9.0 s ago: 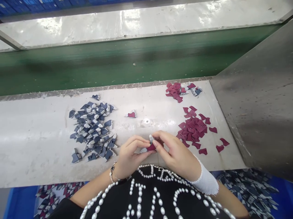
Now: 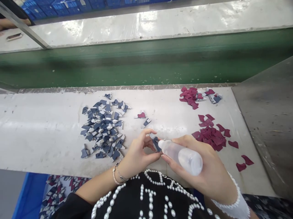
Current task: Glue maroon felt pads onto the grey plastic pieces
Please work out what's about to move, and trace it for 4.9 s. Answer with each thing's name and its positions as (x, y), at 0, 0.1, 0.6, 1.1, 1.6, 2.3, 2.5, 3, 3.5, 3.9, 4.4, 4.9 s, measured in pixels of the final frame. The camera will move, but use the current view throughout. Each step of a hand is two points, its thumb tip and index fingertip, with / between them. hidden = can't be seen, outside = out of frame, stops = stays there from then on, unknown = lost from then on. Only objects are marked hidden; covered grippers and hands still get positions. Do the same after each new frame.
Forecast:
clear glue bottle: (181, 156) (182, 155) (183, 157) (186, 163) (188, 166) (189, 160) (188, 159) (190, 161) (196, 163) (189, 135) (204, 164) (203, 166)
grey plastic piece: (156, 144) (156, 143) (156, 143) (157, 143) (157, 142) (158, 143) (159, 145) (157, 143) (155, 142) (151, 145) (152, 147) (153, 150)
left hand: (162, 153)/(157, 133) (161, 153)/(157, 133) (163, 155)/(157, 133) (161, 153)/(157, 133) (160, 151)/(156, 132) (162, 154)/(158, 132) (163, 157)/(159, 134) (161, 152)/(155, 132) (160, 152)/(153, 133) (159, 154)/(151, 139) (155, 154)/(154, 140) (156, 157)/(156, 142)
right hand: (166, 155)/(169, 152) (166, 154)/(170, 152) (166, 157)/(172, 156) (167, 162)/(174, 162) (170, 166)/(179, 166) (170, 159)/(178, 158) (170, 157)/(177, 156) (172, 159)/(178, 158) (178, 167)/(181, 151) (186, 139)/(185, 127) (190, 169)/(188, 155) (190, 172)/(185, 160)

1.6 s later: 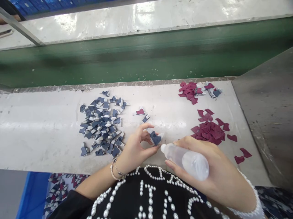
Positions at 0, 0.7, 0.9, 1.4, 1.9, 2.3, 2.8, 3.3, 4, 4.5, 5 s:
clear glue bottle: (186, 161) (187, 154) (187, 153) (190, 157) (199, 160) (190, 130) (209, 164) (205, 165) (165, 120) (162, 120) (158, 117)
grey plastic piece: (156, 137) (156, 139) (158, 141) (156, 138) (153, 138) (150, 141) (150, 143) (152, 146) (143, 140) (148, 137) (157, 139)
maroon felt pad: hidden hidden hidden hidden hidden (181, 144) (181, 144) (181, 144) (181, 144) (181, 144) (175, 142)
left hand: (159, 146)/(155, 128) (161, 149)/(156, 128) (162, 152)/(158, 130) (160, 148)/(154, 128) (159, 147)/(151, 129) (157, 150)/(149, 135) (154, 150)/(153, 135) (155, 152)/(155, 138) (152, 147)/(143, 138) (150, 143)/(146, 137) (160, 145)/(154, 139)
right hand: (169, 161)/(178, 161) (169, 154)/(177, 152) (169, 152)/(175, 151) (171, 154)/(176, 152) (176, 161)/(180, 146) (185, 133)/(184, 122) (189, 163)/(187, 149) (188, 166)/(184, 154) (166, 126)/(160, 115) (168, 130)/(169, 119) (175, 144)/(168, 143)

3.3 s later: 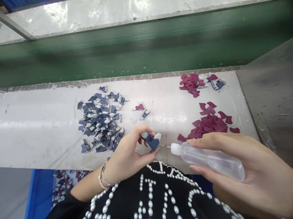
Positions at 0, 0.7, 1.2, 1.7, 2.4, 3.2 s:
clear glue bottle: (209, 161) (166, 115) (163, 115) (158, 112) stops
grey plastic piece: (152, 142) (144, 135) (149, 133) (159, 135) (163, 133) (164, 132)
maroon felt pad: (182, 138) (182, 138) (182, 138) (176, 137) (166, 136) (163, 135)
left hand: (155, 148)/(154, 133) (152, 142)/(143, 134) (150, 138)/(146, 133) (160, 140)/(154, 134) (161, 140)/(159, 134) (160, 140)/(160, 134)
right hand: (190, 162)/(186, 150) (166, 121)/(160, 109) (169, 124)/(170, 113) (176, 139)/(168, 138) (166, 135)/(170, 136) (164, 135)/(172, 137)

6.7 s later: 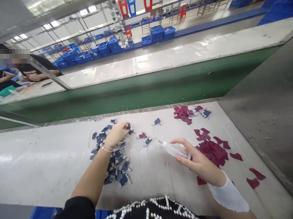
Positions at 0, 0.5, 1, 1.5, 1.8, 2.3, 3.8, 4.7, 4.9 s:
clear glue bottle: (176, 151) (193, 156) (182, 164) (178, 172) (177, 177) (177, 177) (179, 187) (181, 189) (182, 190)
grey plastic piece: (128, 127) (150, 154) (148, 160) (153, 163) (153, 164) (153, 164) (152, 163) (153, 165) (153, 165)
left hand: (130, 130)/(131, 125) (147, 147)/(149, 147) (144, 151)/(149, 154) (161, 174)/(154, 155) (162, 179)/(155, 154) (161, 178)/(155, 153) (157, 177)/(153, 153) (159, 179)/(154, 154) (159, 179)/(154, 154)
right hand: (175, 154)/(170, 144) (193, 158)/(184, 155) (169, 171)/(164, 156) (159, 172)/(166, 168) (157, 174)/(162, 171) (157, 173)/(160, 168) (156, 183)/(159, 168) (158, 184)/(159, 169) (158, 185)/(159, 169)

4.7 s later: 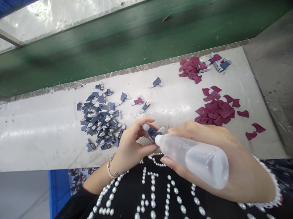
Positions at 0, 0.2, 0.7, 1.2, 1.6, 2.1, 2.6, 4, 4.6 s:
clear glue bottle: (193, 159) (194, 161) (196, 164) (197, 165) (198, 162) (201, 155) (207, 160) (168, 113) (170, 113)
grey plastic piece: (153, 133) (153, 133) (154, 134) (153, 133) (151, 130) (150, 130) (152, 131) (147, 134) (158, 133)
left hand: (159, 145)/(155, 121) (159, 145)/(155, 121) (160, 147)/(156, 121) (156, 143)/(154, 120) (156, 137)/(150, 118) (157, 139)/(150, 118) (160, 142)/(152, 119) (161, 146)/(147, 131) (164, 141)/(158, 131)
right hand: (163, 158)/(166, 142) (164, 160)/(166, 142) (167, 163)/(167, 149) (168, 158)/(168, 149) (173, 156)/(175, 154) (169, 154)/(176, 147) (171, 156)/(184, 151) (162, 117)/(161, 110) (197, 127)/(191, 127)

